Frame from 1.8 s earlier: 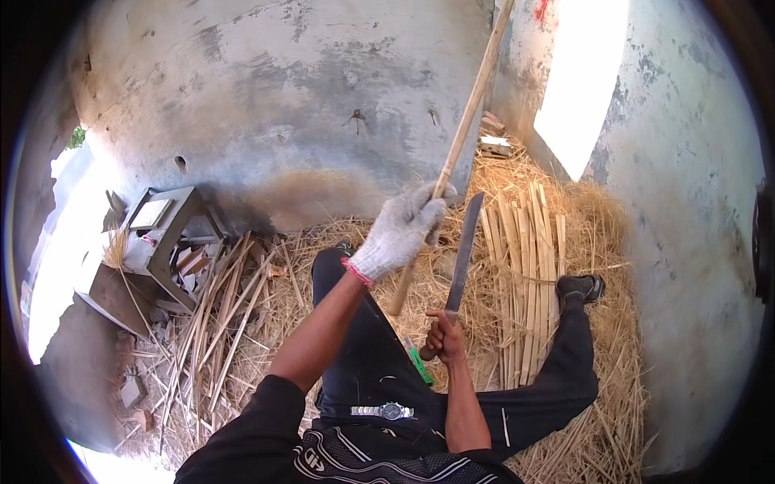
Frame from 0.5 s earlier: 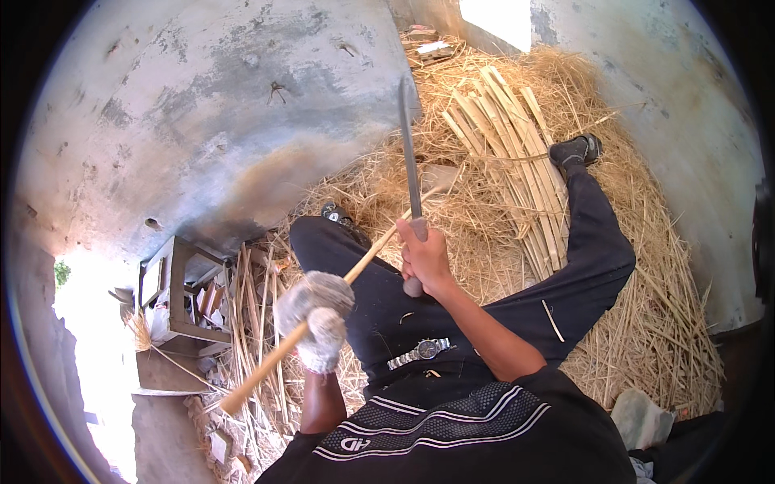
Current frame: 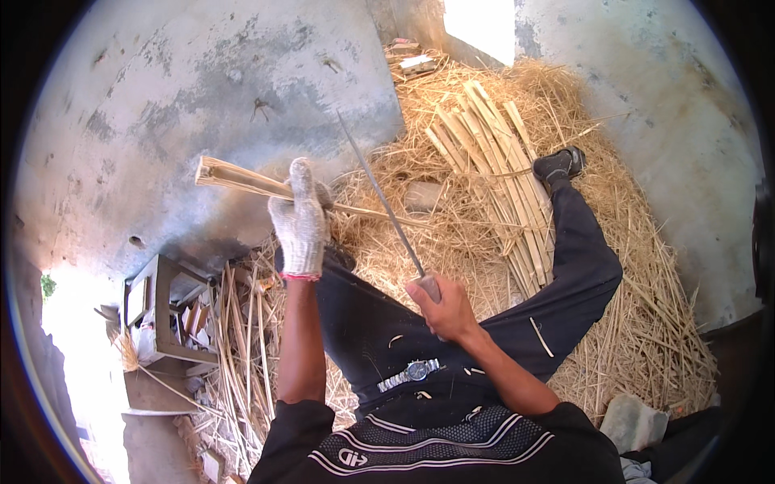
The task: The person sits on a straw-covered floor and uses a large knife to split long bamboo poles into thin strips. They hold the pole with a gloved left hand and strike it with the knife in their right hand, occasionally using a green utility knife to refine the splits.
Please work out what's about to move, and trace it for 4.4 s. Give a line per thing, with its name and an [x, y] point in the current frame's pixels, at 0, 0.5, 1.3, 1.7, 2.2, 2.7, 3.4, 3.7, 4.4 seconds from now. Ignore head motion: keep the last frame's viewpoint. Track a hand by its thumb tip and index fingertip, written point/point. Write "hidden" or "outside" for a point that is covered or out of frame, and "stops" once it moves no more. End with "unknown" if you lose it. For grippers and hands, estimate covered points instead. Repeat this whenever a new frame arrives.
long bamboo strip: [337, 207] [332, 178] [362, 175] [365, 168] [371, 165] [376, 163] [372, 173] [371, 181] [356, 190]
large machete knife: [390, 212] [389, 229] [420, 239] [417, 230] [411, 230] [398, 207] [412, 220] [383, 215] [370, 205]
left hand: [299, 163]/[318, 194] [239, 102]/[281, 115] [273, 76]/[311, 113] [274, 72]/[311, 108] [283, 57]/[314, 98] [283, 65]/[308, 111] [245, 116]/[282, 137] [231, 136]/[270, 151] [207, 134]/[260, 157]
right hand: [408, 289]/[419, 295] [411, 295]/[416, 286] [426, 272]/[434, 287] [421, 261]/[431, 277] [415, 257]/[422, 267] [405, 261]/[411, 275] [407, 249]/[416, 264] [388, 256]/[402, 272] [385, 255]/[398, 266]

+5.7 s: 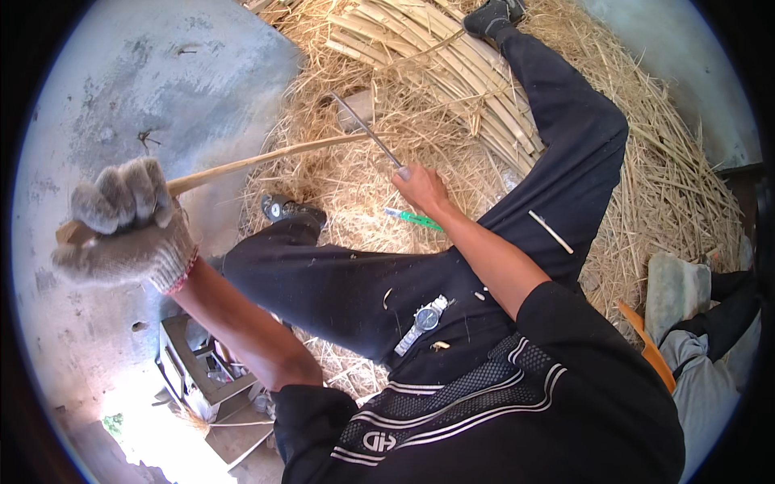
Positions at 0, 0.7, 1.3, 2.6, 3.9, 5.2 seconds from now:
long bamboo strip: [236, 166] [247, 160] [223, 172] [217, 119] [219, 52] [187, 55]
large machete knife: [378, 140] [406, 157] [327, 163] [392, 102] [376, 74] [351, 81]
left hand: [51, 255]/[106, 235] [65, 227]/[81, 233] [65, 259]/[89, 264] [73, 110]/[90, 123] unknown
right hand: [399, 177]/[409, 182] [406, 181]/[415, 190] [325, 183]/[360, 202] [402, 140]/[404, 168] [409, 124]/[417, 154] [395, 138]/[404, 170]

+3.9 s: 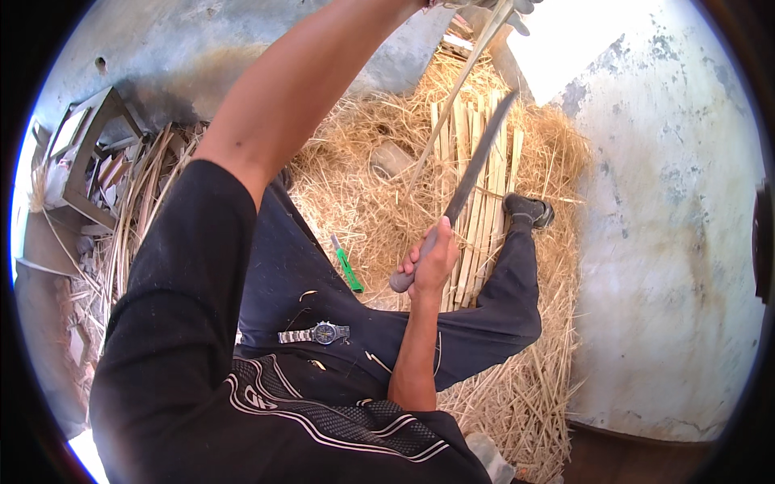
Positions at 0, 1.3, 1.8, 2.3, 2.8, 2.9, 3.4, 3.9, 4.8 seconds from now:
long bamboo strip: [466, 70] [473, 54] [466, 4] [453, 68] [556, 152] [582, 177] [492, 148] [406, 59] [426, 41]
large machete knife: [469, 179] [462, 169] [488, 157] [480, 118] [646, 155] [689, 198] [624, 170] [410, 184] [411, 194]
right hand: [447, 220]/[428, 238] [443, 221]/[419, 238] [422, 206]/[429, 211] [398, 197]/[414, 192] [547, 156]/[550, 171] [618, 158]/[616, 176] [568, 166]/[570, 175] [394, 210]/[397, 221] [395, 222]/[393, 238]

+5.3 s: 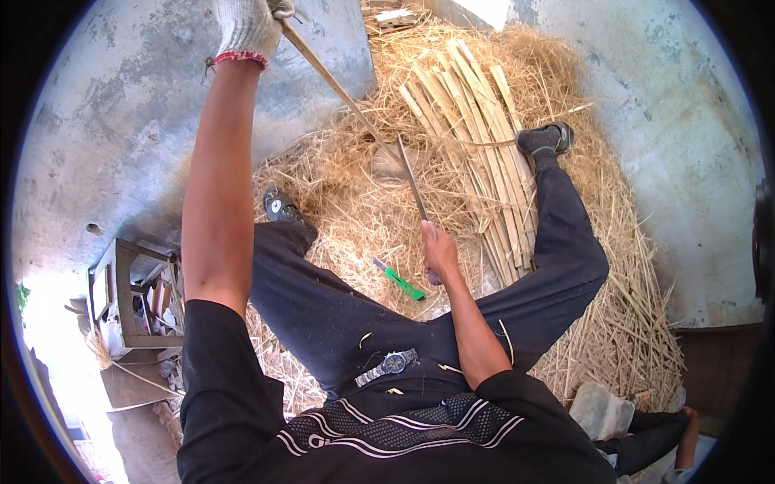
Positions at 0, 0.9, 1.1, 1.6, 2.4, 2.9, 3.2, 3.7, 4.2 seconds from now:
long bamboo strip: [325, 73] [311, 86] [323, 82] [321, 83] [317, 86] [323, 90] [326, 88] [327, 86] [300, 101]
large machete knife: [418, 200] [390, 175] [415, 189] [420, 202] [420, 199] [421, 203] [414, 187] [393, 170] [388, 176]
left hand: outside outside outside outside/[236, 2] outside/[229, 3] outside outside outside [163, 14]/[208, 23]
right hand: [425, 223]/[425, 241] [394, 202]/[399, 219] [413, 203]/[420, 217] [418, 217]/[427, 226] [423, 227]/[426, 249] [421, 229]/[429, 245] [418, 217]/[416, 241] [403, 202]/[401, 231] [390, 206]/[394, 233]

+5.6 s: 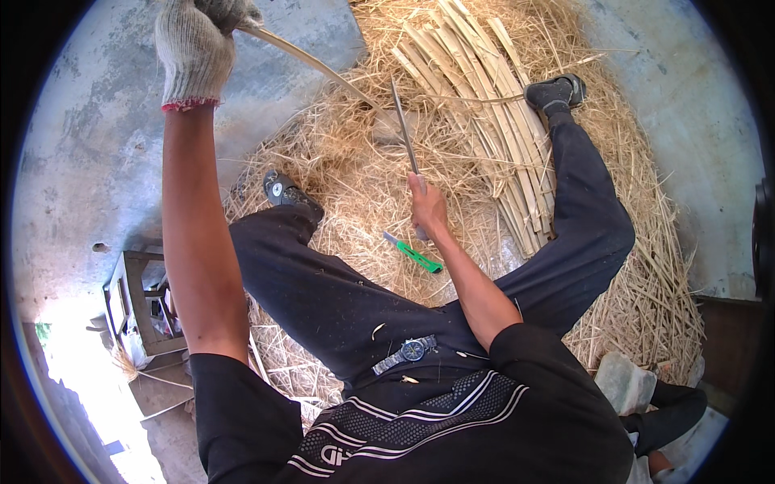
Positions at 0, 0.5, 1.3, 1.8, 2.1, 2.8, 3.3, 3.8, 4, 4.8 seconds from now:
long bamboo strip: [303, 56] [284, 67] [265, 79] [273, 79] [277, 67] [257, 77] [275, 67] [279, 61] [283, 59] [268, 66]
large machete knife: [408, 145] [407, 167] [411, 160] [403, 151] [411, 160] [382, 147] [379, 137] [370, 129] [405, 155] [395, 133]
left hand: outside/[189, 11] outside/[197, 4] [158, 14]/[167, 33] outside/[179, 17] outside/[189, 8] [166, 9]/[170, 40] outside/[180, 29] outside/[180, 26] outside/[187, 24] outside/[170, 42]
right hand: [410, 176]/[414, 203] [408, 189]/[413, 211] [414, 183]/[420, 203] [408, 177]/[414, 194] [415, 179]/[423, 200] [386, 173]/[396, 203] [387, 172]/[397, 194] [383, 172]/[391, 188] [408, 180]/[413, 198] [403, 158]/[406, 186]

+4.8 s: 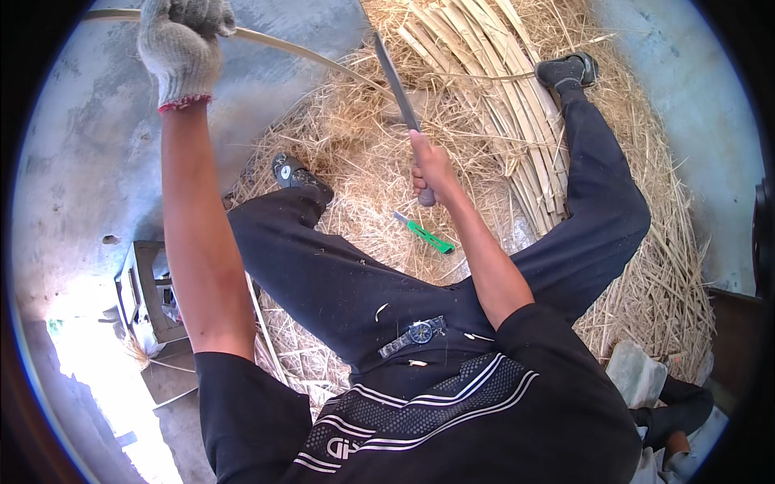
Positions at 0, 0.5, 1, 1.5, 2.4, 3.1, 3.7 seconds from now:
long bamboo strip: [269, 40] [270, 37] [268, 44] [273, 50] [272, 36] [281, 27] [273, 31]
large machete knife: [406, 109] [420, 136] [420, 143] [405, 88] [424, 133] [430, 148] [424, 141]
left hand: outside/[169, 23] outside/[165, 27] outside/[165, 36] [158, 2]/[158, 50] outside/[165, 27] outside/[190, 0] outside/[179, 15]
right hand: [414, 134]/[418, 162] [421, 155]/[420, 178] [423, 165]/[435, 180] [411, 133]/[416, 151] [433, 148]/[429, 174] [429, 168]/[436, 186] [422, 161]/[428, 182]

